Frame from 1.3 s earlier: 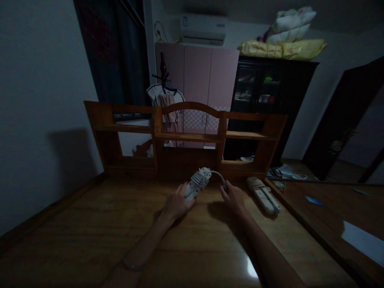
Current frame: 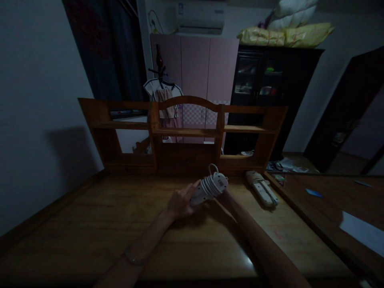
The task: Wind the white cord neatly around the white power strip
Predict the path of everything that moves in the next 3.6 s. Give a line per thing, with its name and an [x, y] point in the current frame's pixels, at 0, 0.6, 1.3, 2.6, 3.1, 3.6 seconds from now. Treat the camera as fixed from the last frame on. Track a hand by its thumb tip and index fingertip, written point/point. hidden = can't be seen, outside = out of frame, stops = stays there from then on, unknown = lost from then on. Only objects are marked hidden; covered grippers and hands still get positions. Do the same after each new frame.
white power strip: [208, 189] [211, 197] [201, 188] [211, 193] [213, 198] [213, 197]
white power cord: hidden [219, 186] [219, 176] [215, 190] [225, 188] [217, 193]
left hand: [202, 204]/[201, 181] [199, 211]/[204, 191] [197, 200]/[195, 183] [203, 207]/[204, 184] [200, 210]/[209, 192] [201, 211]/[206, 187]

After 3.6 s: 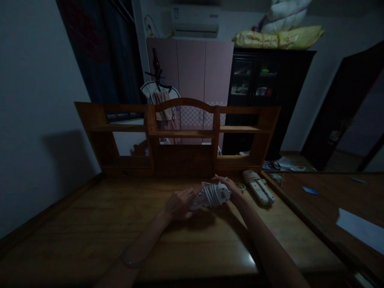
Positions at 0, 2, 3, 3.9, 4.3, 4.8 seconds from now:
white power strip: [209, 196] [211, 198] [191, 178] [188, 175] [204, 188] [209, 197]
white power cord: [213, 193] [209, 188] [220, 179] [211, 186] [203, 180] [207, 184]
left hand: [197, 210]/[202, 186] [201, 213]/[201, 187] [191, 191]/[184, 175] [191, 188]/[177, 171] [197, 204]/[195, 180] [200, 213]/[204, 190]
right hand: [219, 177]/[216, 180] [217, 174]/[202, 181] [221, 173]/[216, 174] [197, 194]/[191, 184] [203, 194]/[199, 185] [218, 180]/[216, 166]

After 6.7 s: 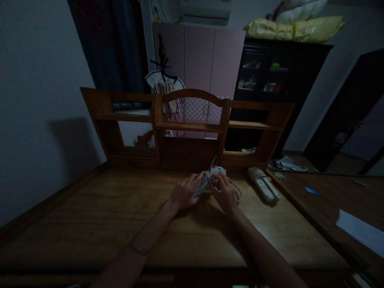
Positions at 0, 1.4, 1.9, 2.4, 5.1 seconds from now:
white power strip: [208, 181] [210, 182] [211, 182] [214, 190] [116, 236]
white power cord: [218, 178] [221, 179] [227, 188] [234, 182] [252, 244]
left hand: [202, 193]/[205, 173] [202, 196]/[207, 175] [202, 196]/[206, 174] [203, 203]/[210, 181] [117, 259]/[129, 247]
right hand: [213, 184]/[212, 177] [233, 173]/[231, 179] [238, 173]/[235, 171] [242, 171]/[246, 168] [279, 27]/outside

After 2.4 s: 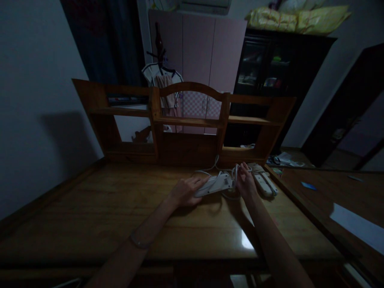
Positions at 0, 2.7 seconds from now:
white power strip: [213, 185] [114, 231]
white power cord: [233, 178] [253, 238]
left hand: [202, 198]/[209, 177] [115, 254]/[128, 241]
right hand: [241, 166]/[245, 163] outside

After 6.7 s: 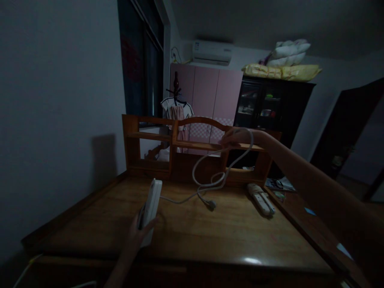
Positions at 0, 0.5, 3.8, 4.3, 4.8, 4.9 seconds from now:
white power strip: [151, 211] [157, 204] [195, 200] [194, 189] [194, 197] [197, 201]
white power cord: [213, 178] [221, 196] [229, 201] [232, 188] [234, 192] [236, 191]
left hand: [156, 216]/[149, 208] [161, 209]/[158, 202] [197, 193]/[200, 193] [196, 184]/[199, 185] [195, 182]/[204, 195] [197, 187]/[207, 200]
right hand: [221, 142]/[225, 149] [237, 176]/[229, 173] [206, 193]/[208, 199] [219, 190]/[219, 194] [213, 197]/[211, 191] [208, 200]/[205, 189]

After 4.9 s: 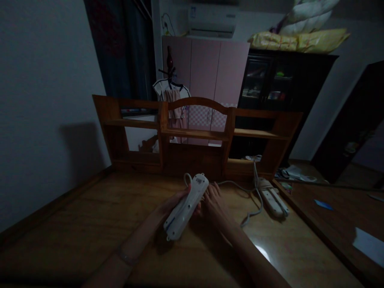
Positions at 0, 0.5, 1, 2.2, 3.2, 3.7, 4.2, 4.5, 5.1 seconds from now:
white power strip: [187, 207] [189, 210] [192, 213] [179, 192] [191, 207] [202, 218] [195, 193] [185, 182] [184, 190]
white power cord: [240, 192] [236, 190] [238, 190] [228, 187] [232, 186] [232, 188] [233, 189] [227, 186] [229, 187]
right hand: [204, 203]/[199, 189] [194, 204]/[200, 181] [202, 199]/[200, 197] [200, 201]/[202, 203] [207, 202]/[210, 199] [211, 202]/[211, 203] [211, 192]/[208, 205] [206, 199]/[207, 203] [197, 208]/[197, 206]

